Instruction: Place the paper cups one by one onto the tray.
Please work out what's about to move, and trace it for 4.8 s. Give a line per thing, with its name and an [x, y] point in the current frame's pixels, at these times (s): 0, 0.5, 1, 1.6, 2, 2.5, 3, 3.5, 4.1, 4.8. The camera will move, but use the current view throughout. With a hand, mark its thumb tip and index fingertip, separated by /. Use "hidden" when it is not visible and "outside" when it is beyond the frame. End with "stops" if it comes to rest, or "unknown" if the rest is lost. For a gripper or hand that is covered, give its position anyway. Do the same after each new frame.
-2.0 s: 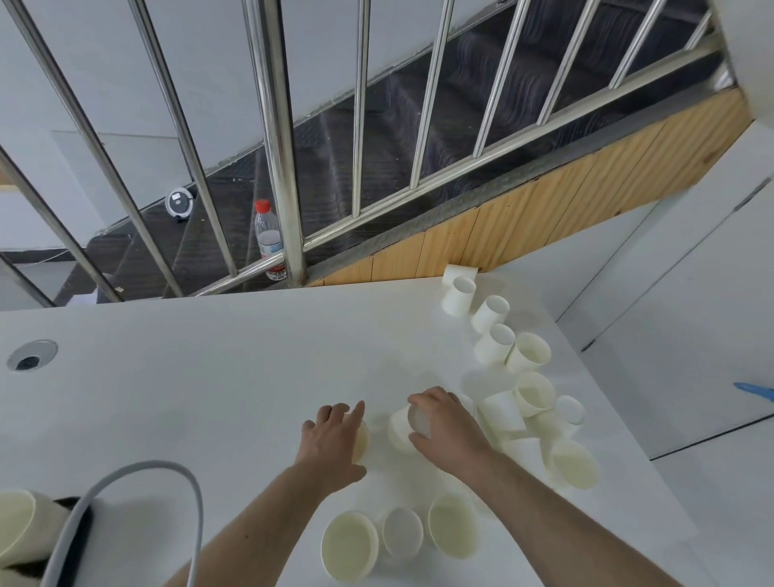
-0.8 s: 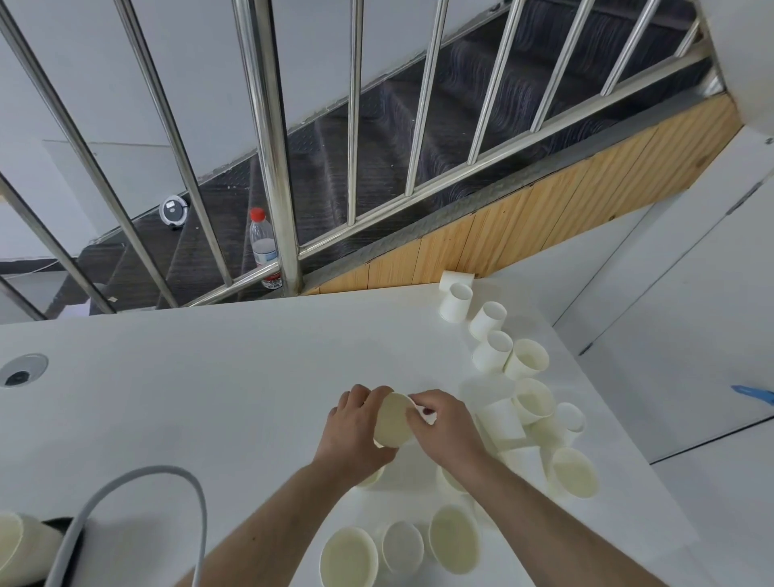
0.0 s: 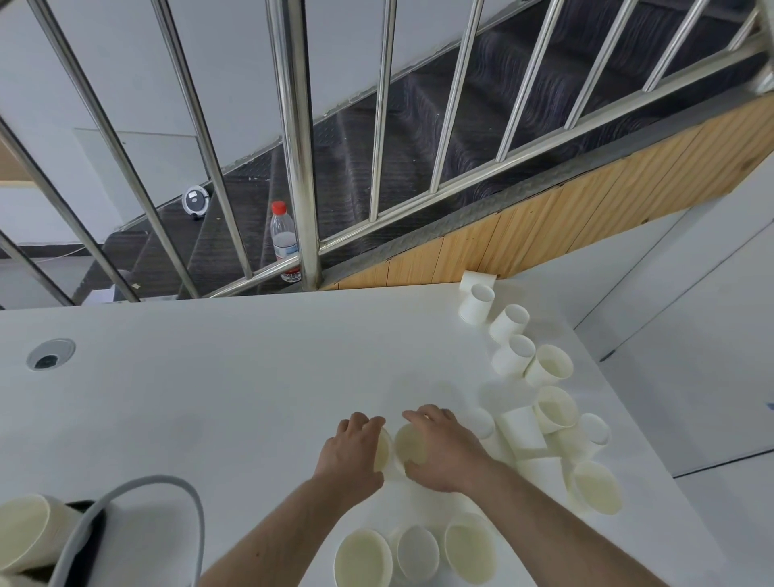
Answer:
white paper cup: [379, 450] [375, 440] [335, 518] outside outside outside outside outside outside outside
white paper cup: [410, 447] [419, 437] [404, 476] outside outside outside outside outside outside outside
left hand: [378, 466]/[383, 412] [375, 455]/[379, 399] [341, 531]/[340, 448] outside outside outside outside outside outside outside
right hand: [407, 460]/[405, 407] [412, 453]/[411, 400] [385, 540]/[387, 457] outside outside outside outside outside outside outside

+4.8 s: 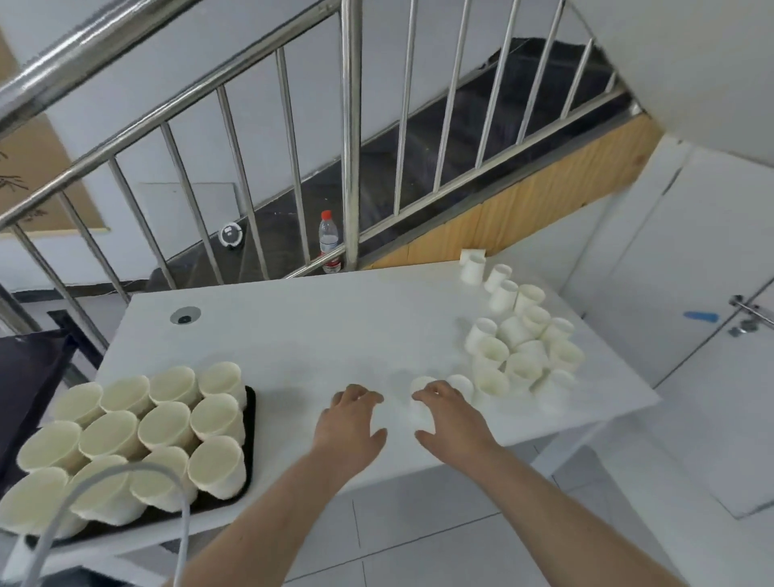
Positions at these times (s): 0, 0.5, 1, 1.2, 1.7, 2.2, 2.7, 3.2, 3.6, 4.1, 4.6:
white paper cup: [422, 393] [422, 393] [425, 389] [411, 382] [410, 381] [409, 380] [408, 379] [406, 368] [403, 357] [368, 411] [241, 452]
white paper cup: [458, 390] [458, 390] [448, 390] [447, 375] [447, 333] [444, 342] [438, 367] [431, 366] [433, 356] [402, 404] [284, 449]
left hand: [384, 420]/[383, 387] [442, 403]/[433, 366] [427, 396]/[427, 363] [417, 387]/[412, 356] [451, 349]/[424, 315] [450, 354]/[438, 316] [413, 386]/[408, 352] [407, 372]/[405, 339] [408, 362]/[398, 328] [376, 421]/[362, 376] [244, 470]/[226, 418]
right hand: [415, 425]/[412, 387] [462, 393]/[457, 362] [460, 391]/[446, 372] [450, 374]/[443, 352] [458, 320]/[452, 321] [449, 333]/[442, 329] [456, 360]/[443, 356] [434, 375]/[423, 346] [435, 367]/[427, 336] [406, 418]/[393, 374] [288, 468]/[272, 416]

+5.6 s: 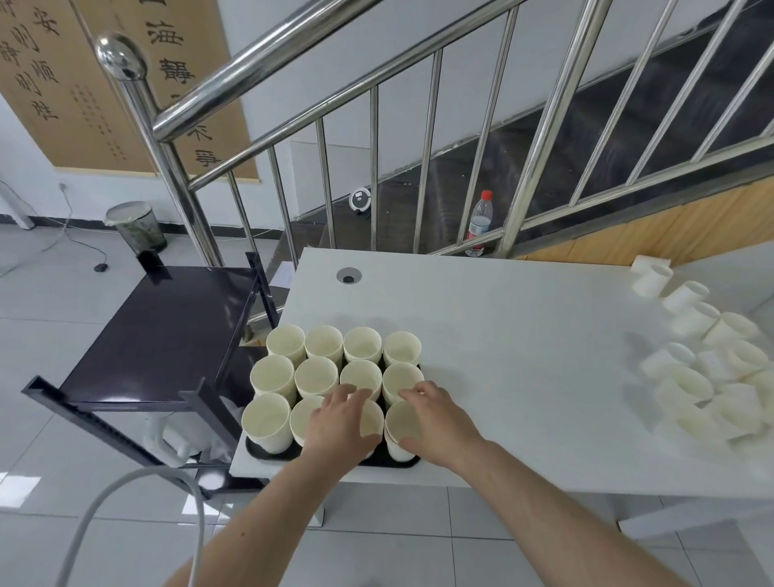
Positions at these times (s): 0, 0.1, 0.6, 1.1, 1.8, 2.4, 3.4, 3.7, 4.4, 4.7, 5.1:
white paper cup: [689, 431] [689, 431] [689, 431] [689, 431] [689, 431] [692, 425] [690, 420] [690, 412] [642, 451] [584, 435] [430, 390]
white paper cup: [733, 416] [733, 416] [733, 416] [733, 416] [733, 416] [718, 420] [718, 425] [726, 419] [686, 448] [616, 433] [471, 386]
left hand: [378, 431]/[370, 384] [375, 429]/[370, 386] [370, 432]/[371, 393] [438, 433]/[435, 393] [669, 455]/[665, 414] [721, 434]/[699, 390] [709, 424]/[705, 387] [709, 420]/[704, 380] [666, 473]/[656, 415] [605, 457]/[596, 400] [446, 401]/[428, 353]
right hand: [404, 433]/[399, 387] [406, 433]/[399, 390] [407, 436]/[397, 395] [470, 441]/[462, 394] [711, 470]/[704, 424] [732, 420]/[724, 384] [735, 431]/[732, 397] [743, 428]/[740, 394] [706, 470]/[696, 416] [635, 457]/[620, 400] [474, 405]/[467, 356]

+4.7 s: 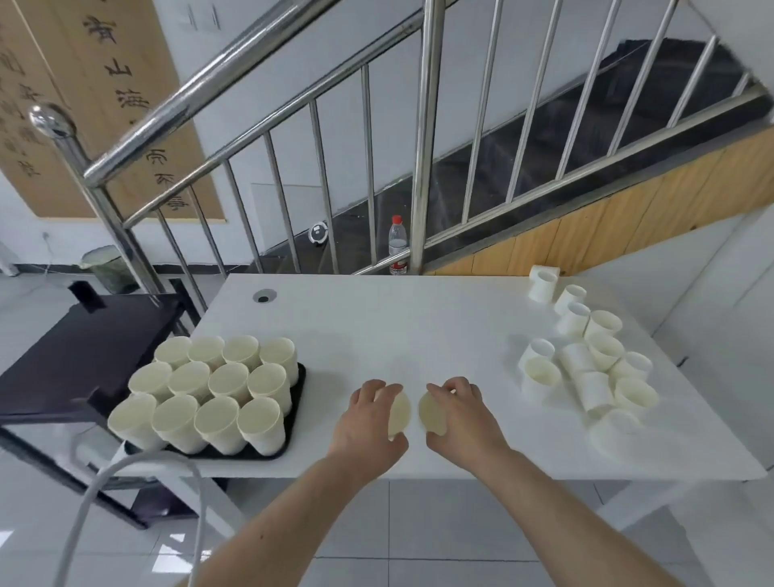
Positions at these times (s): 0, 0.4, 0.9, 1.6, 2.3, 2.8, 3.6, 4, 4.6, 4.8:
white paper cup: [397, 413] [269, 380] [164, 337] [178, 345] [185, 351] [173, 352] [173, 352] hidden hidden hidden
white paper cup: [432, 411] [311, 376] [214, 335] [210, 344] [216, 356] [223, 355] stops
left hand: [397, 426]/[398, 378] [267, 385]/[260, 345] [158, 340]/[152, 309] [174, 345]/[170, 317] [181, 349]/[179, 326] [210, 340]/[214, 318] [423, 380]/[428, 355] [504, 376]/[508, 354] [507, 341]/[507, 326] [505, 344]/[504, 329]
right hand: [432, 428]/[429, 380] [296, 389]/[300, 348] [190, 343]/[201, 305] [186, 344]/[200, 316] [187, 354]/[210, 333] [219, 345]/[235, 324] [450, 388]/[457, 364] [536, 388]/[545, 367] [535, 345]/[547, 329] [530, 344]/[541, 336]

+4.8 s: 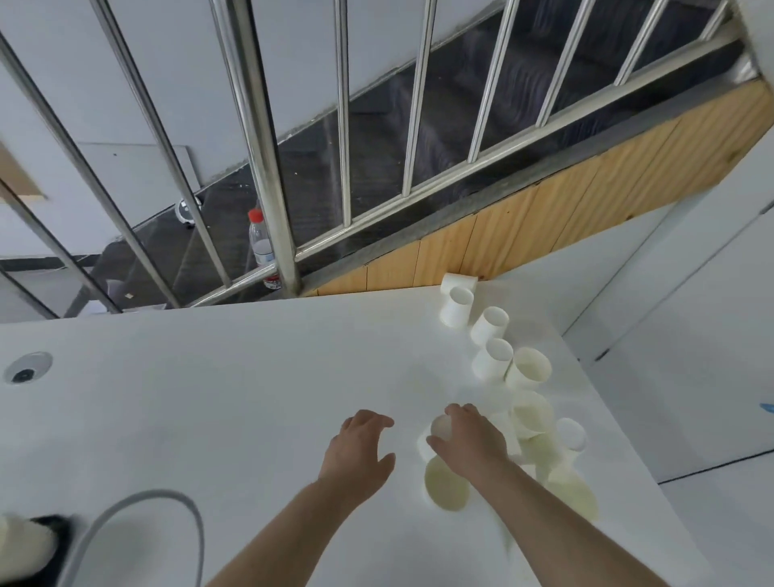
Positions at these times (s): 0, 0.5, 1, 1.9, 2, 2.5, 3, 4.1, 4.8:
white paper cup: [437, 434] [426, 402] [413, 401] [392, 450] [390, 449] [399, 447] [350, 541] outside outside
white paper cup: [446, 483] [446, 483] [446, 483] [438, 473] [435, 467] [435, 454] [400, 538] outside outside
left hand: [392, 447]/[393, 413] [421, 433]/[387, 375] [424, 426]/[403, 375] [390, 472]/[389, 414] [387, 470]/[386, 412] [397, 470]/[392, 410] [352, 572]/[340, 491] outside outside
right hand: [430, 430]/[446, 407] [448, 385]/[440, 395] [444, 387]/[431, 398] [435, 504]/[428, 443] [435, 489]/[427, 435] [432, 472]/[429, 412] [394, 566]/[388, 485] outside outside

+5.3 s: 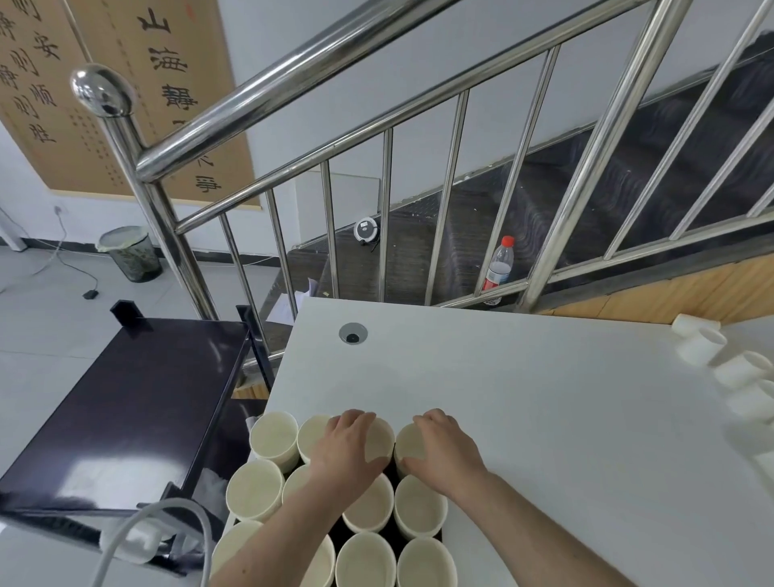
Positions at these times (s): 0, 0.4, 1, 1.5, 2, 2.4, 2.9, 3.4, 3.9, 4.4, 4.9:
white paper cup: outside outside outside outside outside outside [756, 460] [760, 455] [744, 464] [742, 474] [740, 475]
left hand: [389, 448]/[373, 401] [389, 447]/[377, 402] [535, 478]/[526, 434] outside/[759, 546] outside outside/[772, 446] [750, 454]/[732, 427] outside/[723, 414] outside/[735, 428] outside/[735, 438] [766, 489]/[737, 438]
right hand: [405, 454]/[414, 421] [405, 452]/[413, 414] [544, 487]/[540, 433] outside outside outside [769, 464]/[758, 435] [770, 470]/[759, 408] outside outside outside

